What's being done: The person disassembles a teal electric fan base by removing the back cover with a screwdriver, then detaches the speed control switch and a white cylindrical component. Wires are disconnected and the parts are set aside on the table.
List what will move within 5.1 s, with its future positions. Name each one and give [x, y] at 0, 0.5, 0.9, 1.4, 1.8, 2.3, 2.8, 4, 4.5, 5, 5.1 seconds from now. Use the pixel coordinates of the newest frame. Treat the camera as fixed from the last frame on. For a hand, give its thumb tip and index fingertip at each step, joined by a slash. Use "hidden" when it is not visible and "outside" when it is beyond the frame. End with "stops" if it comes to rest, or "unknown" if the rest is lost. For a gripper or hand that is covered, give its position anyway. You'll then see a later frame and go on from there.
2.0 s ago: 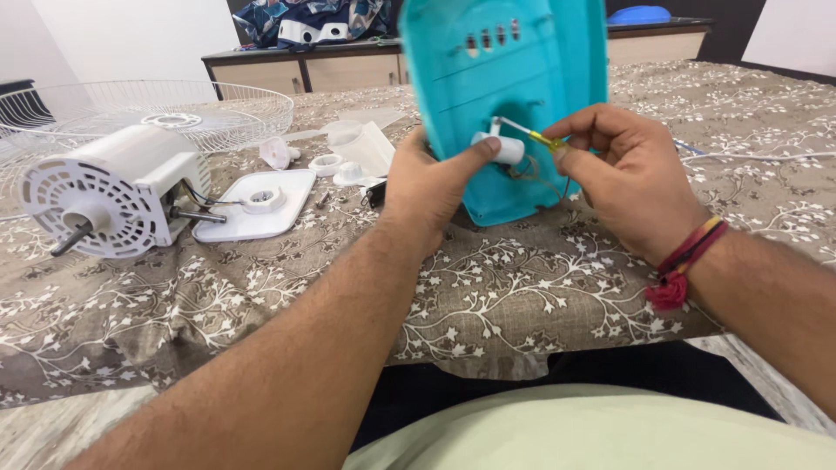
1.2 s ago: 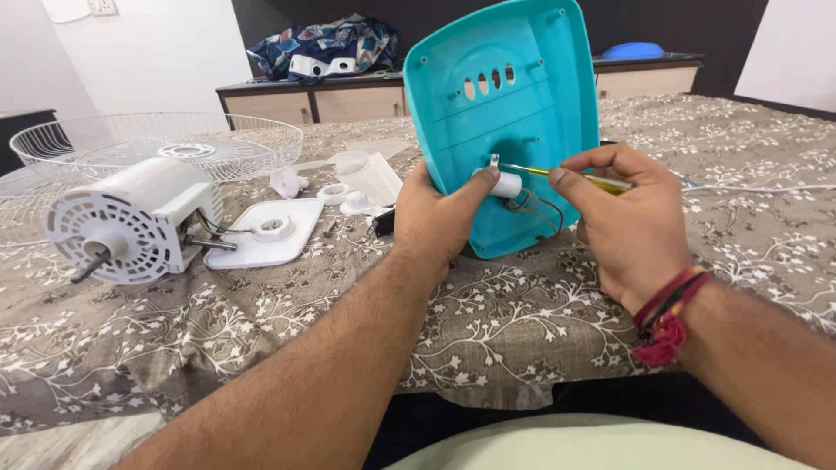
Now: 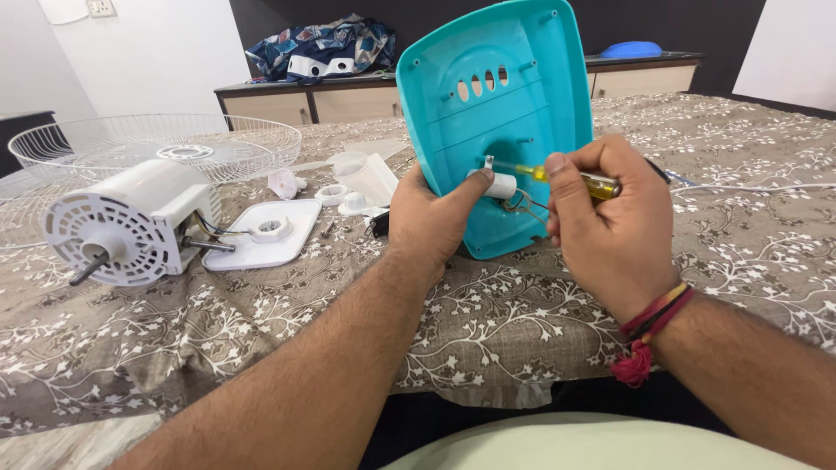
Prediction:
yellow screwdriver: [554, 176] [550, 180] [536, 146] stops
right hand: [551, 163]/[556, 183] [546, 167]/[554, 186] [535, 121]/[542, 148] [530, 126]/[520, 91] [528, 142]/[541, 138] [528, 134]/[542, 115] [526, 155]/[518, 156] [527, 154]/[528, 149] [536, 152]/[530, 152] [534, 134]/[543, 122] [535, 138]/[544, 124]

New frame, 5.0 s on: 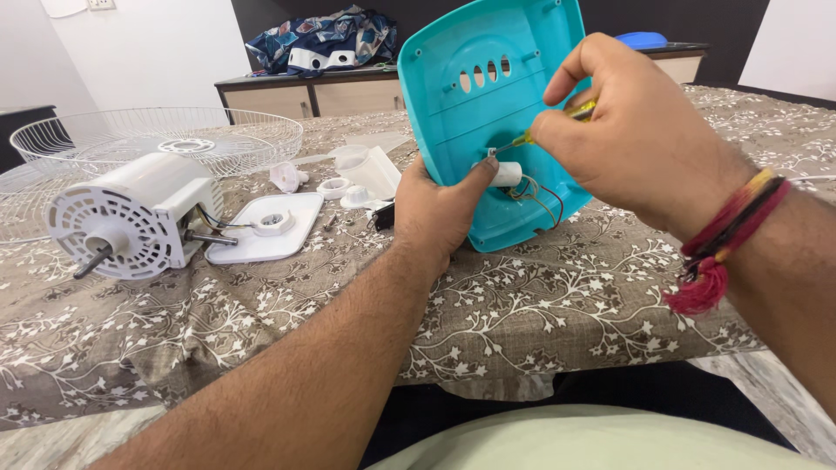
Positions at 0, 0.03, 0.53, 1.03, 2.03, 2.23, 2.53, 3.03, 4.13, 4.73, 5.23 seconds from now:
yellow screwdriver: [543, 127] [543, 126] [538, 134] [544, 129] [643, 199] [633, 200] [630, 206] stops
white cylindrical capacitor: [502, 174] [501, 173] [501, 173] [501, 173] [502, 174] [503, 175] [500, 177] [486, 168] stops
right hand: [542, 120]/[551, 108] [543, 125]/[553, 111] [540, 113]/[549, 113] [539, 107]/[529, 122] [653, 207]/[648, 198] [646, 205]/[649, 198] [581, 147]/[589, 150] [496, 155]/[510, 157] [500, 153]/[511, 159] [499, 152]/[508, 158] [497, 156]/[504, 155]

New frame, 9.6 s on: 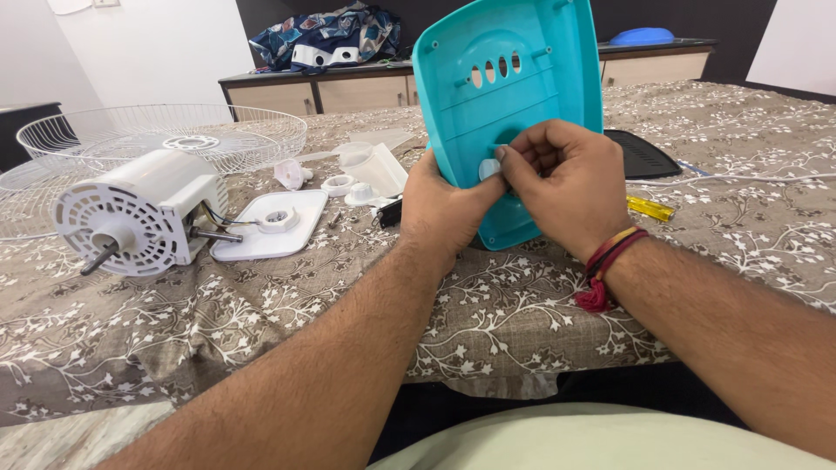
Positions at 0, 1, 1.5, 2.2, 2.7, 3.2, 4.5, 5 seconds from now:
teal plastic fan base: [507, 117] [507, 119] [507, 118] [504, 118] [512, 115] [503, 106] [537, 106] [537, 106]
white cylindrical capacitor: [491, 168] [493, 170] [505, 169] [499, 167] [536, 160] [544, 206] [527, 226] [530, 223]
left hand: [507, 171]/[484, 151] [507, 170]/[484, 152] [508, 176]/[482, 154] [504, 173]/[478, 158] [480, 187]/[475, 160] [474, 170]/[430, 173] [527, 190]/[521, 182] [511, 181]/[503, 176]
right hand: [503, 154]/[511, 154] [506, 158]/[512, 153] [559, 142]/[545, 137] [517, 174]/[506, 160] [544, 177]/[536, 163] [563, 206]/[552, 193] [520, 151]/[493, 146] [529, 140]/[511, 146]

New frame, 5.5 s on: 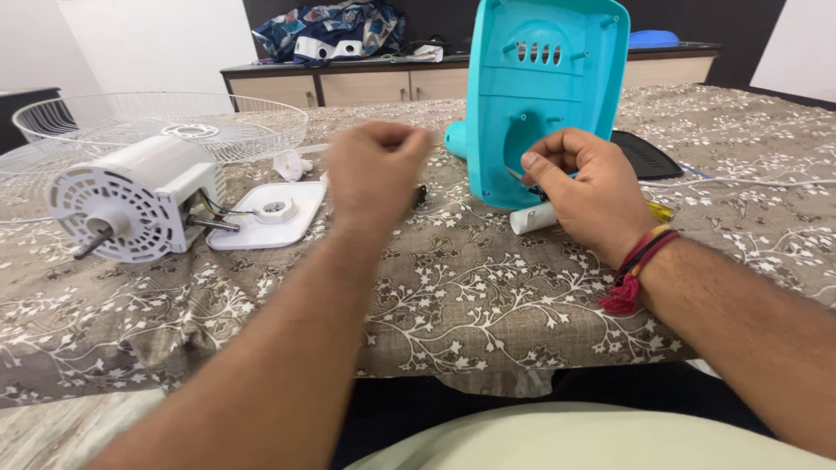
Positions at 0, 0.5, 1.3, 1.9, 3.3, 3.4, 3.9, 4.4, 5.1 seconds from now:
teal plastic fan base: [543, 97] [543, 97] [543, 97] [543, 97] [513, 95] [496, 95] [490, 96] [475, 102] [475, 102]
white cylindrical capacitor: [534, 218] [532, 219] [533, 220] [534, 219] [566, 179] [541, 194] [547, 194] [542, 187] [533, 225]
cable with thin colored wires: [533, 187] [519, 181] [520, 183] [523, 183] [525, 174] [516, 173] [506, 183] [499, 182] [488, 181]
left hand: [418, 138]/[411, 136] [273, 185]/[270, 194] [356, 196]/[324, 184] [360, 153]/[362, 152] [442, 152]/[423, 179] [446, 146]/[433, 177] [487, 182]/[497, 155] [474, 174]/[481, 159] [462, 145]/[473, 154]
right hand: [527, 160]/[527, 162] [523, 166]/[523, 165] [522, 169]/[523, 167] [527, 167]/[527, 166] [534, 196]/[516, 175] [537, 197]/[513, 159] [543, 190]/[509, 128] [532, 177]/[508, 167] [520, 205]/[511, 181]

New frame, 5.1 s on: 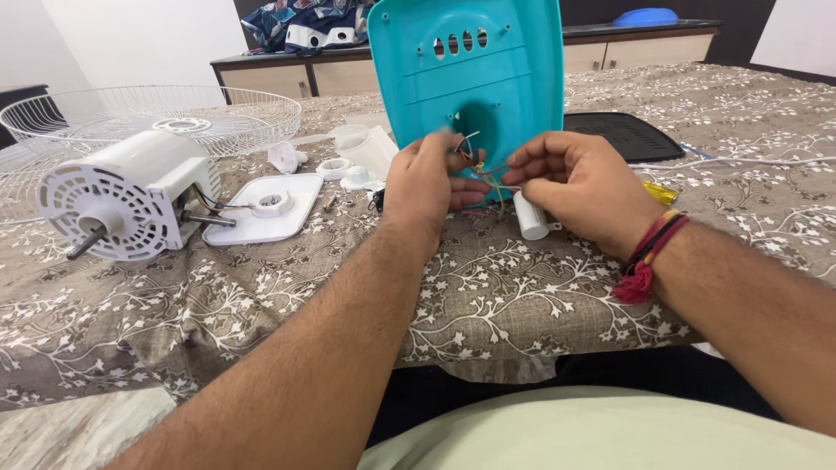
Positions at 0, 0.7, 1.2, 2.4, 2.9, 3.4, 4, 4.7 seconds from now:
white cylindrical capacitor: [530, 214] [542, 193] [534, 200] [549, 212] [548, 218] [541, 200] [546, 218] [547, 209]
left hand: [456, 133]/[467, 142] [469, 149]/[479, 153] [489, 190]/[473, 147] [469, 121]/[482, 140] [488, 178]/[482, 140] [462, 134]/[475, 143] [463, 143]/[486, 143] [460, 172]/[477, 149]
right hand: [517, 193]/[507, 169] [523, 183]/[527, 135] [514, 196]/[517, 138] [525, 181]/[523, 175] [517, 187]/[504, 167] [517, 197]/[517, 162] [504, 194]/[493, 179] [513, 195]/[516, 146]

